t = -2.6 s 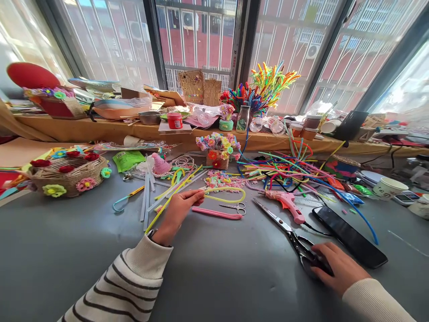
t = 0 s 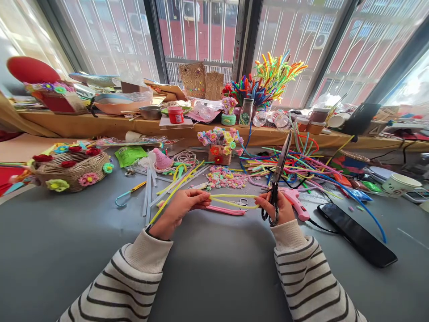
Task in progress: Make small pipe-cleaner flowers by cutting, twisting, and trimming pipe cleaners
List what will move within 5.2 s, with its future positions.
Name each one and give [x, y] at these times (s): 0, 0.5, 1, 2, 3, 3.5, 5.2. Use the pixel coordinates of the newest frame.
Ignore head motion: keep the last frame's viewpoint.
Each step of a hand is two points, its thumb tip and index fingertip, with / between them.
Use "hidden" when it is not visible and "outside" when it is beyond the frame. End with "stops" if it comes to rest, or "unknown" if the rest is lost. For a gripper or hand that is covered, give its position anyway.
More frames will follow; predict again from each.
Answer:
large black-handled scissors: [276, 184] [264, 186] [252, 195] [254, 193] [253, 192] [257, 188] [286, 222]
yellow pipe cleaner: [233, 201] [219, 171] [207, 163] [230, 179] [231, 177] [233, 178] [223, 206]
left hand: [210, 195]/[210, 197] [196, 185]/[196, 183] [188, 182]/[186, 180] [210, 196]/[212, 193] [210, 195]/[211, 195] [213, 197]/[214, 198] unknown
right hand: [258, 198]/[266, 202] [263, 197]/[259, 200] [282, 211]/[258, 223] [279, 208]/[258, 219] [282, 213]/[252, 217] [287, 204]/[262, 213] [289, 232]/[293, 232]

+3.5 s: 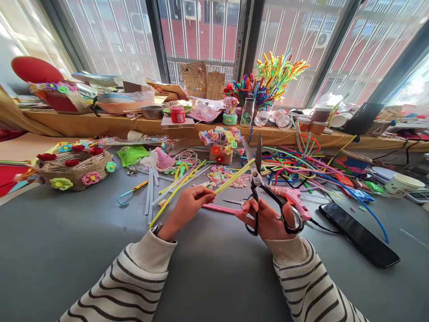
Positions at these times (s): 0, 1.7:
large black-handled scissors: [259, 187] [288, 222]
yellow pipe cleaner: [234, 177] [224, 205]
right hand: [289, 204]/[263, 212] [290, 232]/[294, 231]

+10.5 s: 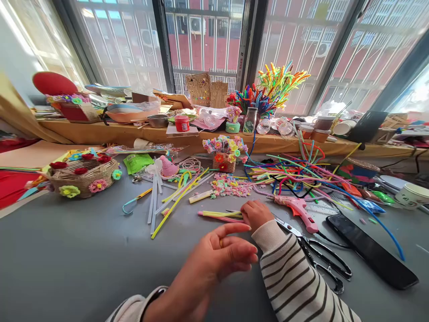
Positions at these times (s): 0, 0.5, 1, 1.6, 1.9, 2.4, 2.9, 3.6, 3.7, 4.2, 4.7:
yellow pipe cleaner: [222, 214] [225, 203] [225, 192] [236, 204] [235, 210] [230, 202] stops
left hand: [250, 246]/[246, 229] [220, 206]/[221, 204] [213, 190]/[220, 193] [230, 199]/[232, 199] [231, 202]/[232, 202] [231, 203]/[233, 199] [230, 203]/[232, 202] [227, 200]/[227, 200] [227, 200]/[227, 200] [227, 200]/[227, 202] [221, 195]/[220, 201]
right hand: [244, 211]/[242, 213] [243, 205]/[240, 208] [246, 201]/[246, 198] [248, 197]/[247, 196] [243, 200]/[241, 198] [237, 208]/[232, 203] [234, 211]/[231, 207] [231, 214]/[233, 199] [231, 213]/[234, 199] [235, 211]/[233, 205] [236, 211]/[235, 207]

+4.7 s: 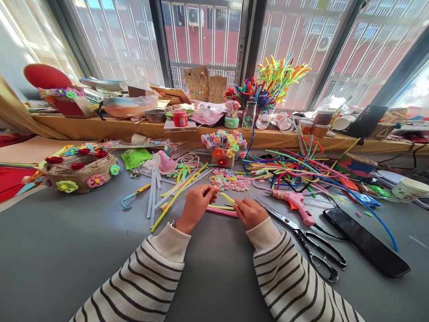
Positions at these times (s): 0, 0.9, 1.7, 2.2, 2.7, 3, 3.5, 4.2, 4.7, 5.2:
yellow pipe cleaner: [227, 198] [226, 201] [227, 205] [210, 181] [217, 198] [218, 198] [218, 191] [220, 191] [218, 193] [222, 200]
pink pipe cleaner piece: [223, 212] [223, 212] [223, 212] [223, 212] [227, 206] [231, 200] [232, 190] [232, 200] [235, 201] [241, 197]
left hand: [219, 189]/[219, 195] [222, 195]/[220, 200] [225, 203]/[228, 204] [209, 187]/[212, 185] [220, 202]/[219, 199] [222, 203]/[218, 205] [227, 194]/[223, 202] [229, 195]/[227, 201] [232, 200]/[230, 201] [236, 208]/[238, 211]
right hand: [235, 204]/[233, 200] [234, 205]/[233, 203] [234, 205]/[232, 200] [239, 212]/[235, 209] [242, 207]/[239, 209] [246, 199]/[244, 200] [247, 195]/[243, 193] [229, 208]/[226, 213] [232, 205]/[230, 210] [235, 201]/[234, 203]

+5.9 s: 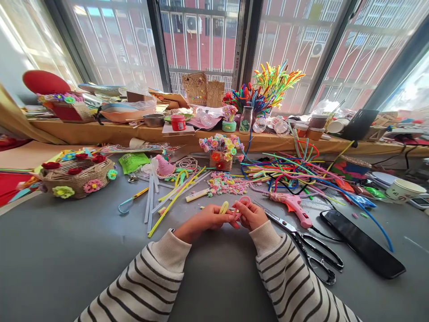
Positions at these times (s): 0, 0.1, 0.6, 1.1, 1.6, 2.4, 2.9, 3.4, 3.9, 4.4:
yellow pipe cleaner: [224, 207] [223, 206] [224, 210] [225, 210] [221, 202] [228, 199] [232, 203] [231, 201] [232, 203] [229, 197]
pink pipe cleaner piece: [237, 213] [237, 212] [238, 211] [241, 211] [239, 211] [233, 206] [232, 214] [229, 214] stops
left hand: [236, 216]/[240, 223] [236, 214]/[239, 223] [236, 216]/[237, 223] [237, 218]/[238, 229] [231, 205]/[233, 214] [231, 206]/[229, 204] [233, 209]/[234, 208] [234, 208]/[235, 206] [236, 210]/[235, 213] [231, 203]/[234, 207]
right hand: [237, 201]/[233, 208] [237, 201]/[234, 208] [239, 200]/[235, 204] [249, 198]/[243, 203] [249, 196]/[246, 201] [234, 207]/[240, 202] [235, 206]/[234, 200] [236, 204]/[233, 200] [237, 205]/[233, 203] [236, 204]/[233, 198]

